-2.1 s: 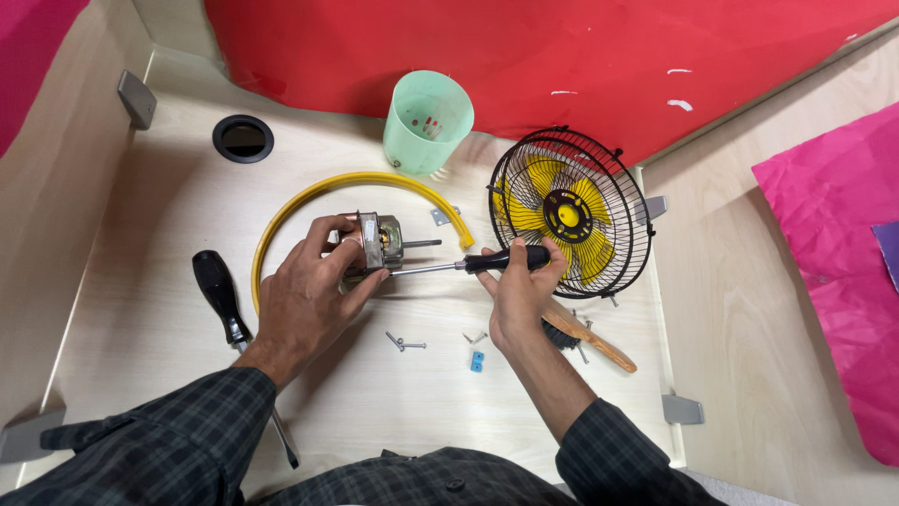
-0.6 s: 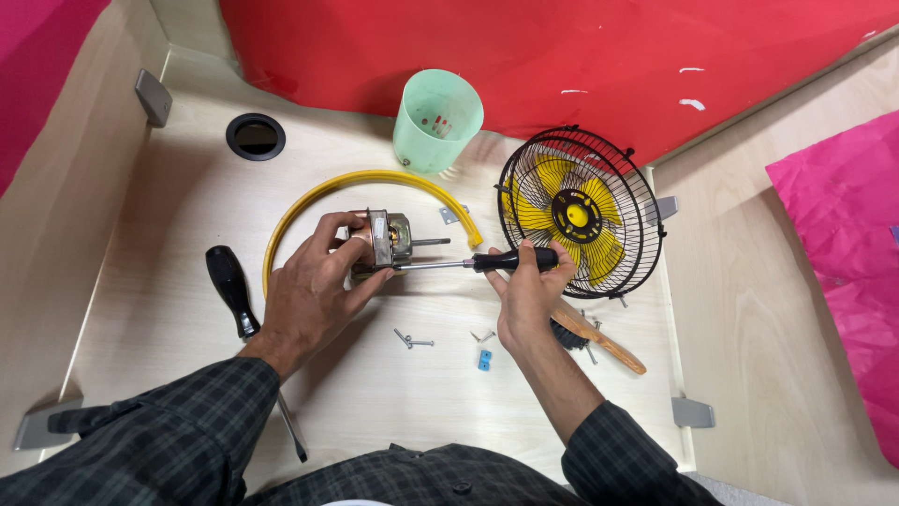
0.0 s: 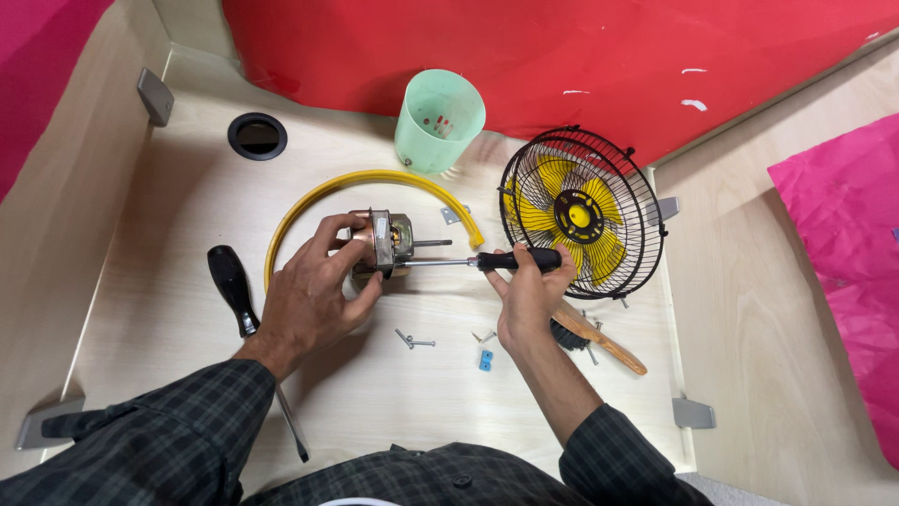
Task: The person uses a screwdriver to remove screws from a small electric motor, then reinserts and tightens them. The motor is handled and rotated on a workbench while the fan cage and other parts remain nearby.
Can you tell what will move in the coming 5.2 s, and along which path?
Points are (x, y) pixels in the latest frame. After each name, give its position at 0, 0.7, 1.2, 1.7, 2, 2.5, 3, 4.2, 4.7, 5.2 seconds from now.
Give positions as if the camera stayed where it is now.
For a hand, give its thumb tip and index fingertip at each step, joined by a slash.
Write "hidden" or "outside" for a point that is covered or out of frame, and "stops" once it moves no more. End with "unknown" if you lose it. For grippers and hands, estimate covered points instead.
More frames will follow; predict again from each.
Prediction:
black-handled Phillips screwdriver: (486, 261) (485, 260) (485, 260) (481, 257) (481, 257) (479, 255) (482, 255) (481, 258) (491, 287) (469, 302)
right hand: (519, 250)/(551, 246) (517, 248)/(548, 242) (515, 250)/(548, 245) (516, 240)/(543, 240) (516, 239)/(547, 248) (526, 237)/(544, 238) (532, 235)/(542, 234) (535, 240)/(533, 245) (521, 221)/(531, 220) (409, 264)/(432, 259)

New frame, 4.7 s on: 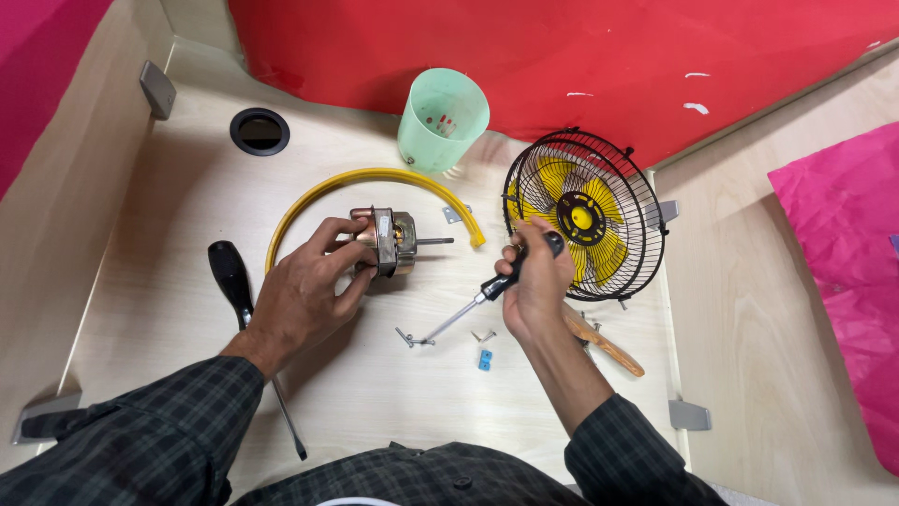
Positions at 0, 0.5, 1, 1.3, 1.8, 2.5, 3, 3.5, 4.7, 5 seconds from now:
black-handled Phillips screwdriver: (492, 288) (469, 303) (453, 308) (455, 309) (461, 310) (486, 255) stops
left hand: (369, 280)/(369, 262) (371, 278)/(369, 256) (373, 279)/(367, 263) (373, 277)/(370, 262) (378, 285)/(373, 260) (394, 279)/(367, 257) stops
right hand: (523, 222)/(533, 222) (410, 265)/(432, 260) (397, 267)/(415, 263) (398, 268)/(416, 261) (406, 261)/(426, 260) (532, 234)/(555, 231) (528, 243)/(542, 244) (525, 246)/(541, 249) (526, 239)/(544, 242) (534, 246)/(548, 237)

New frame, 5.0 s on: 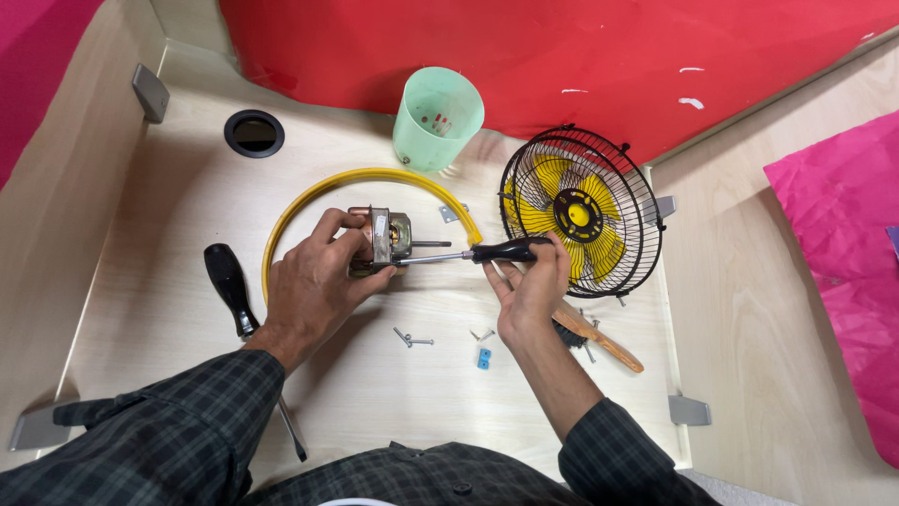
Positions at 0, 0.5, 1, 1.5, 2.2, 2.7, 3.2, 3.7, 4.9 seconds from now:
right hand: (533, 242)/(546, 233) (535, 247)/(546, 246) (526, 237)/(545, 239) (532, 245)/(546, 237) (532, 236)/(540, 250) (548, 248)/(545, 236) (549, 243)/(551, 229) (548, 241)/(548, 231) (535, 246)/(542, 230)

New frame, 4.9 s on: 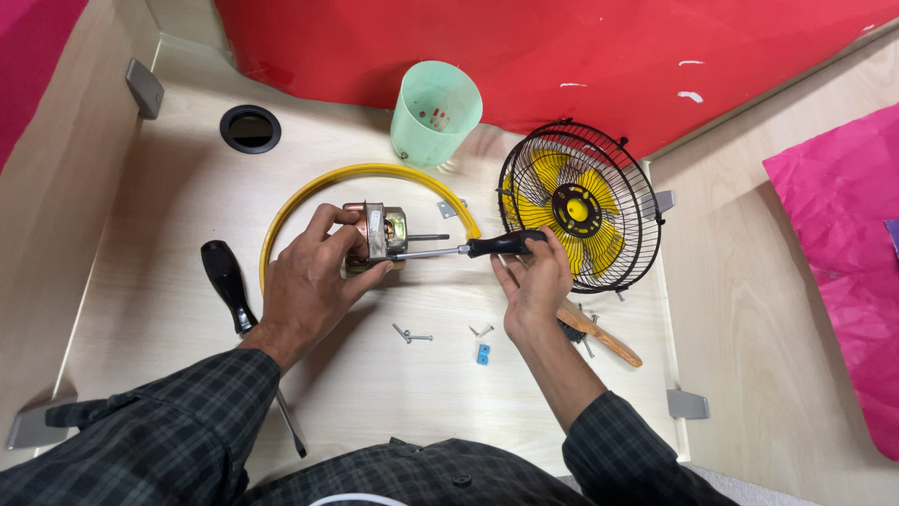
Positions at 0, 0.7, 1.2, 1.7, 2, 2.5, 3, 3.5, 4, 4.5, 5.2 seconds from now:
black-handled Phillips screwdriver: (473, 247) (473, 248) (484, 248) (485, 308) (476, 316) (459, 323) (474, 322) (458, 317) (504, 342) (522, 333) (483, 364)
long silver screw: (421, 337) (421, 337) (421, 337) (421, 337) (421, 337) (421, 337) (421, 337) (424, 341) (437, 309) (463, 283) (412, 332)
long silver screw: (399, 330) (399, 330) (399, 330) (399, 330) (399, 330) (399, 330) (399, 330) (399, 330) (394, 342) (392, 314) (389, 293)
left hand: (386, 272)/(361, 255) (383, 273)/(359, 253) (391, 274)/(363, 234) (388, 253)/(362, 200) (369, 234)/(344, 198) (358, 252)/(356, 243) (346, 248)/(341, 234) (348, 272)/(341, 278) (385, 350)/(395, 325) (379, 329)/(383, 312) (391, 329)/(383, 325)
right hand: (533, 242)/(541, 227) (531, 237)/(543, 226) (546, 236)/(554, 224) (470, 240)/(484, 226) (440, 252)/(455, 240) (419, 259)/(417, 242) (426, 274)/(430, 249) (436, 353)/(433, 314) (450, 318)/(449, 295) (479, 292)/(479, 271) (424, 337)/(424, 313)

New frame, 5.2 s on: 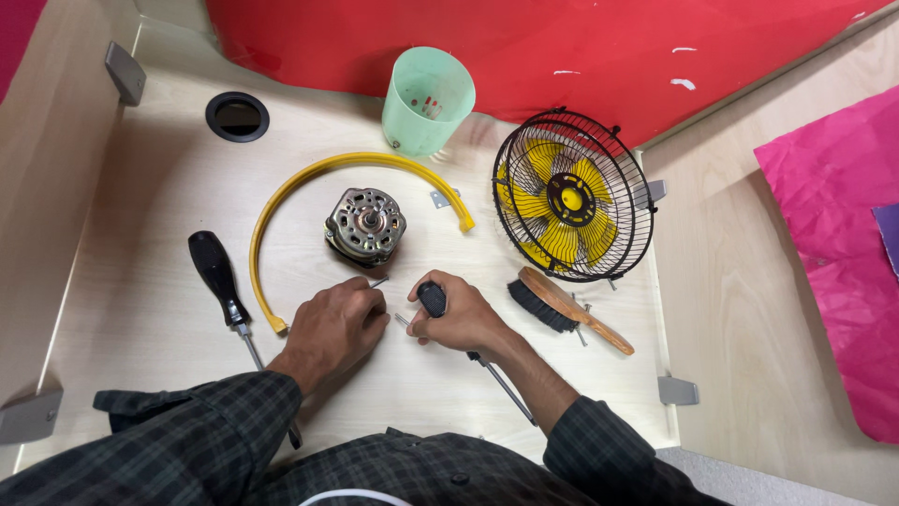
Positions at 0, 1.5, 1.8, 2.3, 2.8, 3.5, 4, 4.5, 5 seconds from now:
black-handled Phillips screwdriver: (475, 353) (436, 323) (432, 314) (429, 306) (437, 311) stops
long silver screw: (402, 320) hidden hidden hidden hidden hidden hidden hidden (373, 289)
left hand: (381, 319)/(373, 315) (381, 303)/(373, 298) (377, 301)/(368, 296) (372, 300)/(366, 294) (421, 298)/(414, 272) (453, 284)/(448, 258) (450, 284)/(445, 258) (455, 279)/(449, 255) (484, 282)/(483, 258)
right hand: (414, 327)/(415, 302) (410, 285)/(417, 252) (405, 288)/(426, 244) (403, 284)/(425, 242) (471, 262)/(477, 254) (591, 273)/(594, 279) (639, 286)/(638, 281) (618, 289)/(625, 286) (608, 288)/(615, 293)

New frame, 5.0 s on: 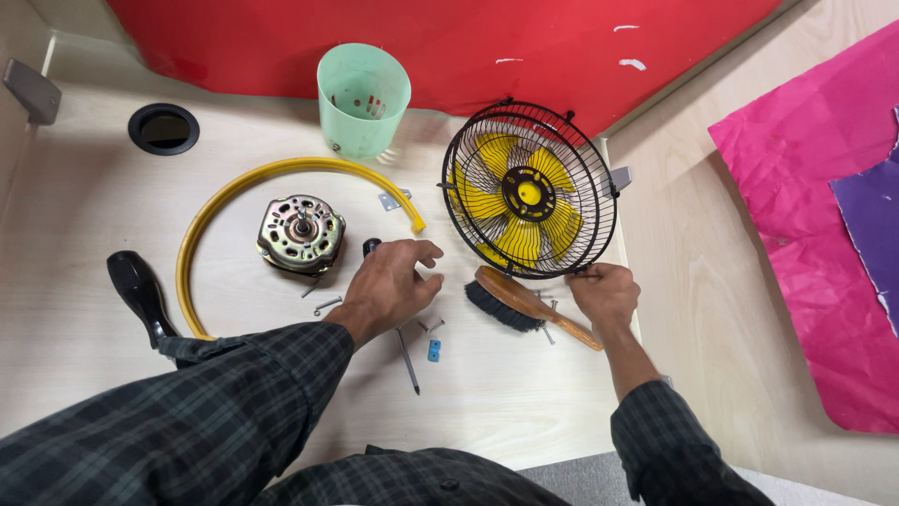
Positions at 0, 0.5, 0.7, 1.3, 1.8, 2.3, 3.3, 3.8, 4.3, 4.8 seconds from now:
small metal nut: (317, 312) hidden hidden hidden (350, 312) (356, 310) (356, 310) hidden hidden hidden
left hand: (438, 281)/(436, 257) (416, 277)/(409, 254) (405, 278)/(399, 256) (338, 310)/(338, 293) (317, 314)/(318, 301) (297, 300)/(290, 292) (288, 285)/(244, 242) (295, 287)/(256, 245) (304, 277)/(258, 248) (313, 269)/(256, 250)
right hand: (569, 275)/(576, 279) (538, 292)/(546, 295) (508, 278)/(514, 274) (358, 303)/(361, 285) (350, 322)/(353, 303) (355, 297)/(355, 282) (328, 268)/(331, 257) (318, 278)/(320, 266) stops

